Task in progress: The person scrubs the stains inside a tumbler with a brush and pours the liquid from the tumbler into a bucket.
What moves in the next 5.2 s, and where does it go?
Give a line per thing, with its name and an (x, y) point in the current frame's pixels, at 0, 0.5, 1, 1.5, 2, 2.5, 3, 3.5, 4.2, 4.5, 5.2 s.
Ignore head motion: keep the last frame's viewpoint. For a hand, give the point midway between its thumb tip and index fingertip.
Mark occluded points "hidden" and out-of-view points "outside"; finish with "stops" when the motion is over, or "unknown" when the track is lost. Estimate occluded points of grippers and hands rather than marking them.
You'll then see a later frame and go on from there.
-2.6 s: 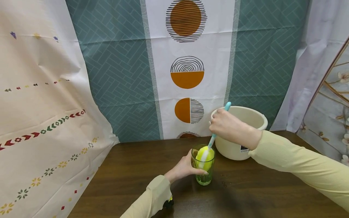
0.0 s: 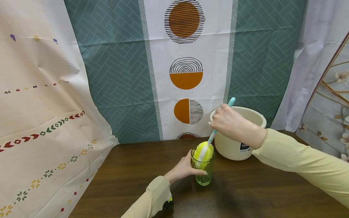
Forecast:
yellow sponge brush with teal handle: (213, 136) (214, 133) (217, 131) (218, 131) (218, 133) (215, 132) (217, 131) (221, 133) (231, 135) (234, 137) (239, 143)
right hand: (219, 125) (219, 123) (223, 121) (226, 123) (224, 125) (222, 124) (226, 125) (230, 127) (240, 134) (245, 138) (248, 147)

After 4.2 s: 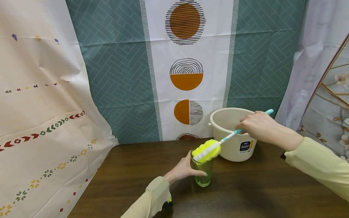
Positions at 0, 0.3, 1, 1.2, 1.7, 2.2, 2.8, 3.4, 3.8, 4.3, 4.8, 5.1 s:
yellow sponge brush with teal handle: (231, 136) (234, 138) (239, 144) (240, 144) (245, 142) (257, 148) (260, 162) (257, 170) (257, 173) stops
right hand: (240, 135) (245, 139) (248, 148) (249, 150) (256, 148) (268, 153) (271, 166) (267, 173) (268, 176) (267, 176) stops

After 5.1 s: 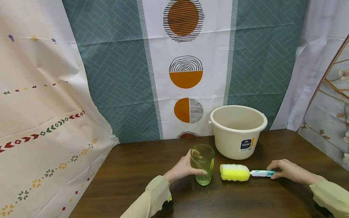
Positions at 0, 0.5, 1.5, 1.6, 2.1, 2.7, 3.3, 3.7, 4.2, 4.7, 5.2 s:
green transparent tumbler: (203, 165) (203, 165) (203, 165) (203, 165) (203, 165) (203, 165) (203, 166) (203, 166) (203, 165) (203, 166) (201, 154)
left hand: (201, 163) (201, 163) (201, 163) (201, 163) (201, 163) (201, 163) (201, 163) (201, 163) (201, 163) (201, 163) (200, 151)
right hand: (267, 177) (265, 174) (265, 169) (264, 168) (264, 153) (270, 127) (267, 111) (264, 113) (261, 116) stops

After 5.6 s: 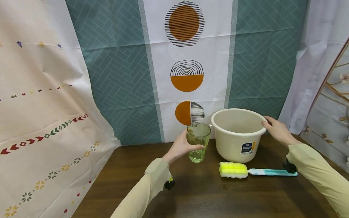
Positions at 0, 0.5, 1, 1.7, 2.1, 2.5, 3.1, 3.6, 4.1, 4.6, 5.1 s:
green transparent tumbler: (198, 143) (195, 129) (197, 120) (203, 113) (207, 112) (212, 110) (214, 109) (203, 113) (196, 121) (193, 141) (196, 158)
left hand: (198, 137) (194, 125) (197, 117) (210, 113) (213, 112) (218, 106) (221, 107) (210, 112) (196, 119) (192, 135) (194, 153)

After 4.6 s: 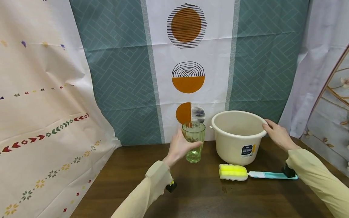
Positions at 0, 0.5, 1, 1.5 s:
green transparent tumbler: (194, 142) (196, 159) (200, 168) (202, 169)
left hand: (193, 136) (194, 154) (199, 163) (201, 167)

